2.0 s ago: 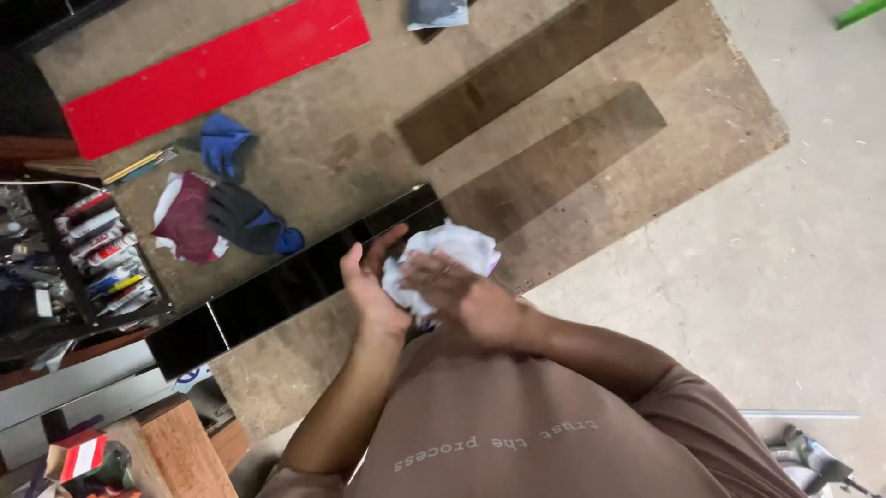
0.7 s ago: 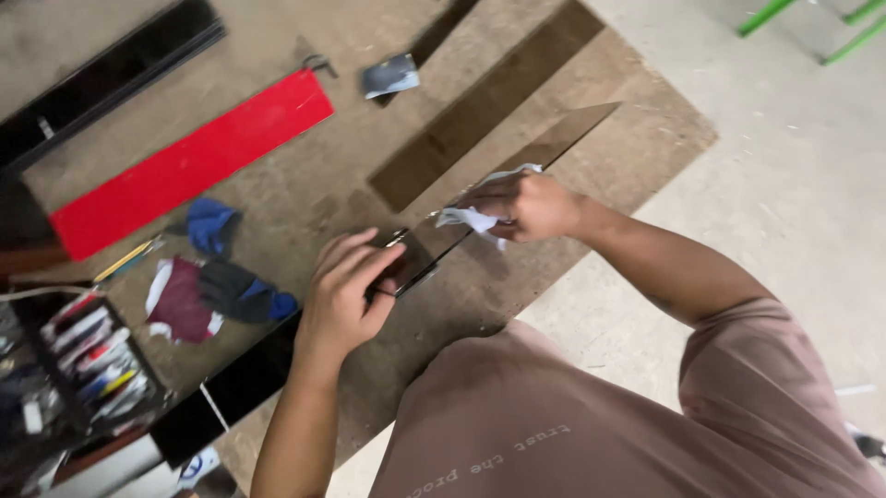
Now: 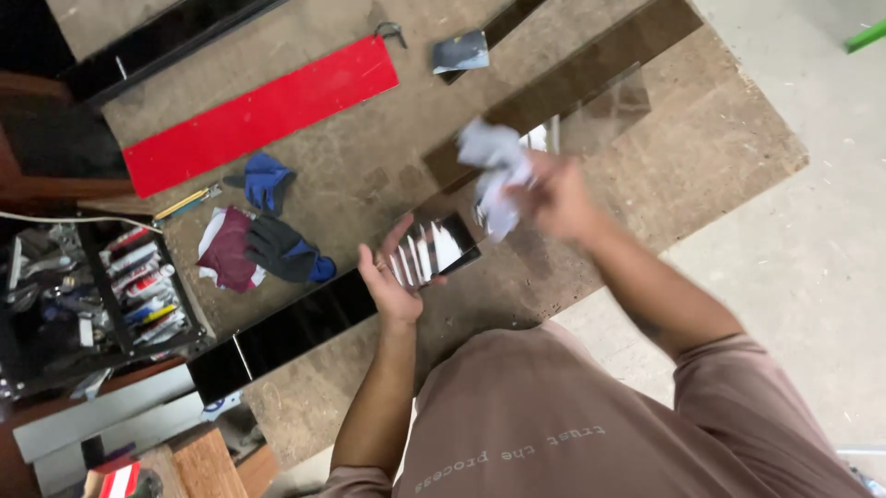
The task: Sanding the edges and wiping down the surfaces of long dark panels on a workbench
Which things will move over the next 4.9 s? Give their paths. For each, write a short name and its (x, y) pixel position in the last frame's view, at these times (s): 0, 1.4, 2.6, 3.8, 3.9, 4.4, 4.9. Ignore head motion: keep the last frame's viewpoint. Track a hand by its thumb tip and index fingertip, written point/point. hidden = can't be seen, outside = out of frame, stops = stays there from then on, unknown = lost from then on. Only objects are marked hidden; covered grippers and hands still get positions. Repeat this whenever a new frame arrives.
white cloth rag: (496, 174) (475, 226) (584, 148) (648, 118) (650, 128) (662, 155) (662, 155)
long tinted glass panel: (519, 180) (525, 182) (522, 195) (523, 199) (523, 201) (552, 181) (551, 211)
left hand: (368, 240)/(411, 214) (356, 260)/(419, 223) (394, 264)/(413, 261) (392, 268)/(414, 266) (396, 263)/(418, 263) (455, 281)/(471, 245) (465, 345)/(492, 277)
right hand: (497, 185)/(500, 174) (448, 252)/(445, 215) (562, 149)/(594, 107) (643, 101)/(638, 90) (635, 112)/(645, 94) (638, 152)/(585, 176) (615, 172)/(616, 146)

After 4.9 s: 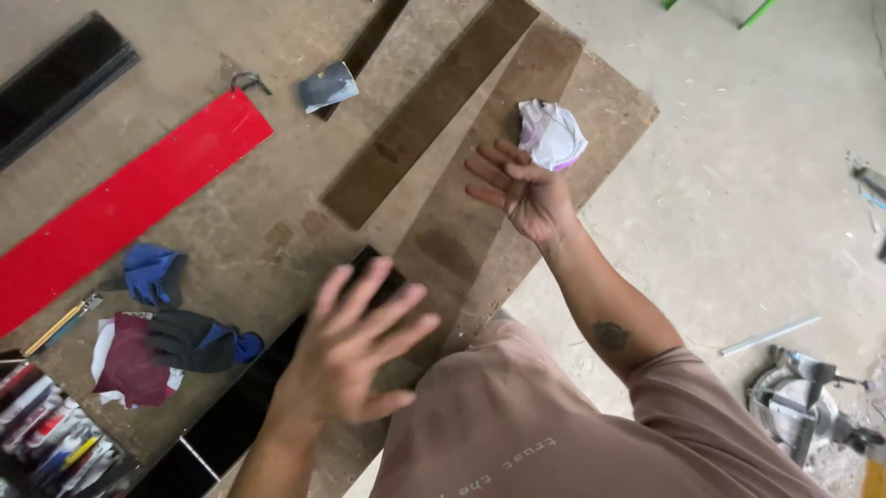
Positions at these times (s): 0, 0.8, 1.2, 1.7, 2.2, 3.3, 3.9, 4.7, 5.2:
white cloth rag: (551, 136) (551, 136) (551, 136) (551, 136) (551, 136) (541, 122) (517, 152) (436, 253) (440, 262)
long tinted glass panel: (467, 214) (437, 94) (439, 97) (435, 93) (435, 98) (427, 102) stops
long tinted glass panel: (256, 401) (256, 401) (256, 401) (256, 401) (256, 401) (256, 401) (256, 401) (291, 360) (285, 362)
left hand: (408, 390)/(416, 309) (290, 195)/(311, 196) (298, 184)/(318, 186) (303, 178)/(322, 181) (300, 187)/(321, 188) (380, 204)/(368, 150) (218, 267)/(190, 248) (166, 417)/(165, 410) (133, 427)/(140, 431)
right hand: (506, 166)/(500, 142) (436, 97)/(437, 72) (439, 99)/(440, 76) (438, 99)/(440, 75) (440, 100)/(433, 100) (519, 155)/(523, 115) (521, 152)/(510, 147) (381, 264)/(395, 252) (383, 258)/(397, 255)

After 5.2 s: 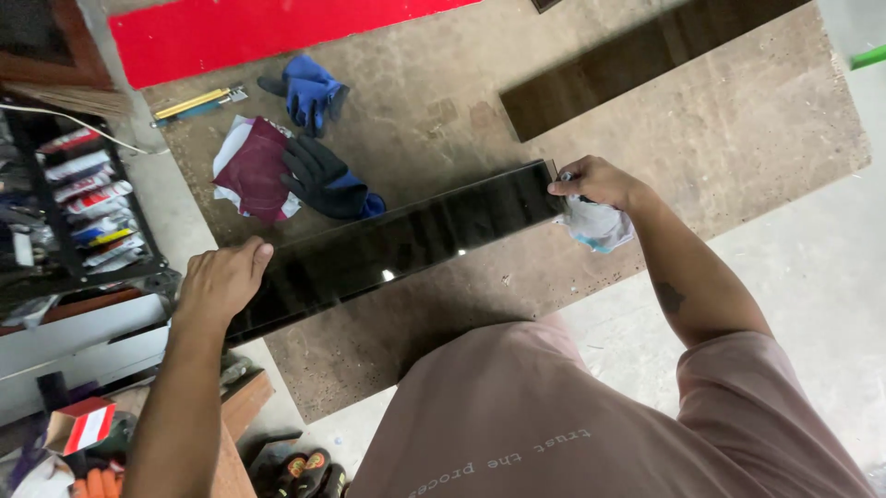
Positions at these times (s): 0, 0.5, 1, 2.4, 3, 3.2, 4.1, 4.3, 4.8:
white cloth rag: (597, 221) (673, 290) (682, 260) (629, 189) (586, 204) (657, 166) (690, 162) (789, 111) (828, 87)
long tinted glass panel: (388, 250) (521, 227) (643, 186) (630, 202) (632, 192) (651, 184) (695, 166) (640, 185) (611, 204)
left hand: (266, 248)/(258, 254) (454, 229)/(424, 242) (611, 183)/(562, 196) (492, 225)/(558, 217) (498, 216)/(545, 220) (520, 230)/(556, 219) (624, 198)/(627, 200) (566, 214)/(572, 223) (547, 238)/(559, 230)
right hand: (548, 193)/(559, 195) (667, 251)/(638, 231) (679, 206)/(640, 192) (602, 209)/(602, 176) (559, 234)/(548, 206) (622, 202)/(614, 175) (680, 168)/(666, 155) (760, 128)/(750, 131) (809, 100)/(823, 77)

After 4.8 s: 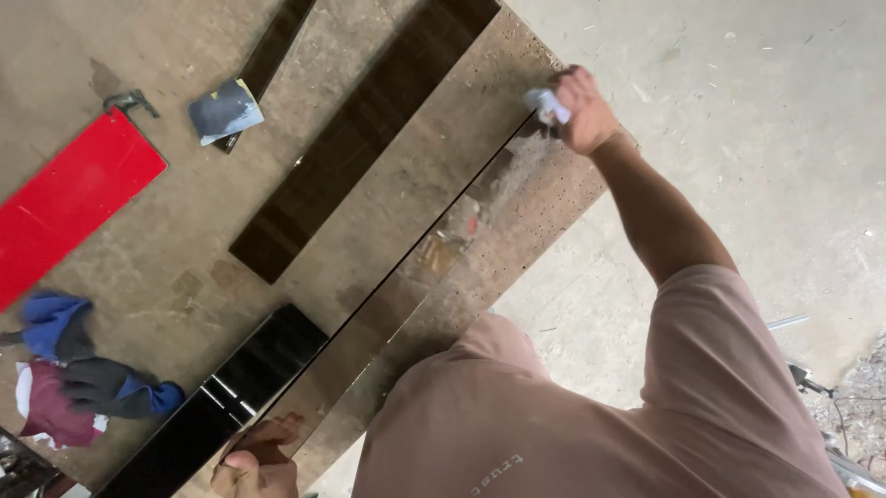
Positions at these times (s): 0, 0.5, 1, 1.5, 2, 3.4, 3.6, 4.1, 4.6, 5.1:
white cloth rag: (550, 107) (462, 187) (467, 197) (471, 201) (393, 282) (511, 193) (512, 197) (351, 385) (478, 194) (611, 42)
long tinted glass panel: (408, 284) (398, 285) (412, 282) (406, 277) (402, 288) (381, 317) (391, 312) (409, 285) (419, 270) (430, 268)
left hand: (242, 451)/(249, 440) (227, 441)/(274, 422) (257, 421)/(296, 419) (259, 408)/(294, 391) (243, 404)/(283, 402) (232, 411)/(268, 409) (229, 424)/(264, 427) (260, 406)/(292, 404) (274, 402)/(308, 394) (292, 410)/(320, 409)
right hand: (545, 119)/(545, 93) (446, 234)/(438, 202) (446, 218)/(449, 182) (465, 208)/(466, 184) (422, 333)/(375, 276) (492, 213)/(489, 186) (516, 230)/(506, 203) (358, 436)/(319, 416) (469, 209)/(449, 203) (591, 50)/(594, 46)

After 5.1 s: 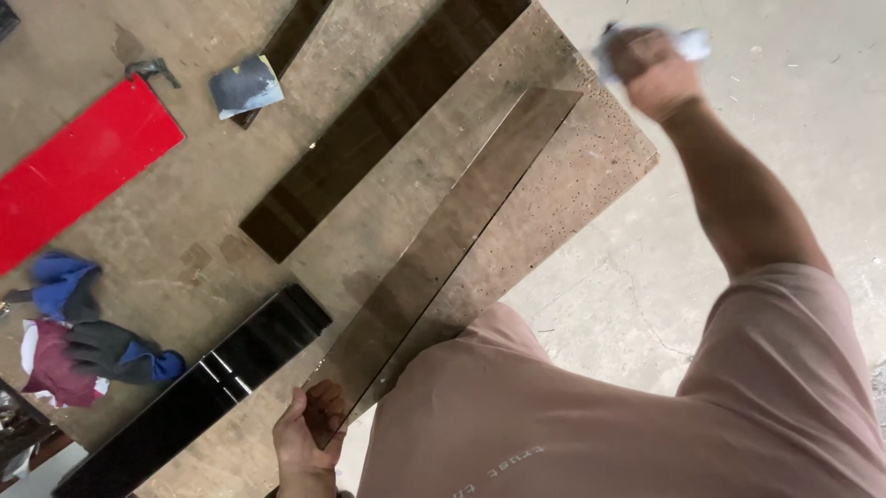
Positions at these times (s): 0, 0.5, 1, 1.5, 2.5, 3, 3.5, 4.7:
white cloth rag: (648, 51) (404, 313) (339, 393) (312, 419) (283, 393) (367, 321) (418, 230) (372, 406)
long tinted glass panel: (443, 260) (443, 255) (409, 293) (379, 320) (373, 323) (393, 308) (398, 272) (370, 311)
left hand: (296, 387)/(324, 389) (313, 385)/(340, 381) (308, 383)/(339, 375) (309, 469)/(234, 410) (318, 435)/(302, 374) (314, 449)/(307, 387) (262, 416)/(308, 370) (240, 432)/(307, 369)
right hand: (627, 58)/(630, 53) (385, 350)/(366, 340) (297, 462)/(297, 444) (292, 476)/(268, 485) (292, 461)/(255, 412) (373, 366)/(351, 311) (429, 196)/(406, 213) (380, 464)/(350, 442)

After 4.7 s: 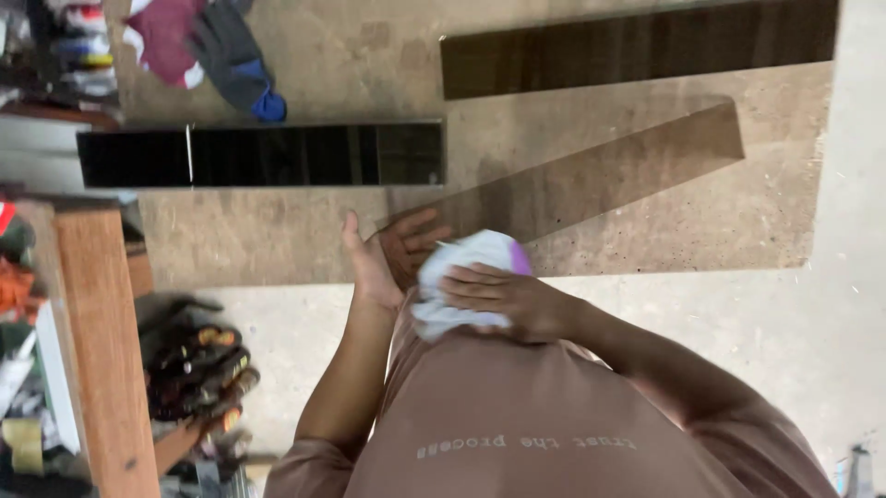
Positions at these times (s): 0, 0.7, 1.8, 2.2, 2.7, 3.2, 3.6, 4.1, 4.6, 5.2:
white cloth rag: (468, 281) (688, 226) stops
long tinted glass panel: (561, 196) (648, 235) (651, 44) (646, 34) (654, 36) (650, 47) (654, 40) (661, 42) (645, 40) (598, 49)
left hand: (352, 214)/(432, 209) (567, 311)/(598, 262) (409, 46)/(425, 49) (424, 39)/(428, 40) (437, 35)/(437, 36) (433, 45)/(439, 54) (398, 25)/(381, 4) (505, 97)/(526, 39) (500, 102)/(530, 49) (201, 110)/(188, 99)
right hand: (477, 326)/(451, 292) (810, 208)/(704, 195) (690, 51)/(702, 25) (680, 45)/(691, 22) (681, 51)/(689, 28) (669, 130)/(642, 130) (672, 170)/(657, 166) (837, 22)/(873, 19) (806, 25)/(853, 20) (501, 123)/(494, 104)

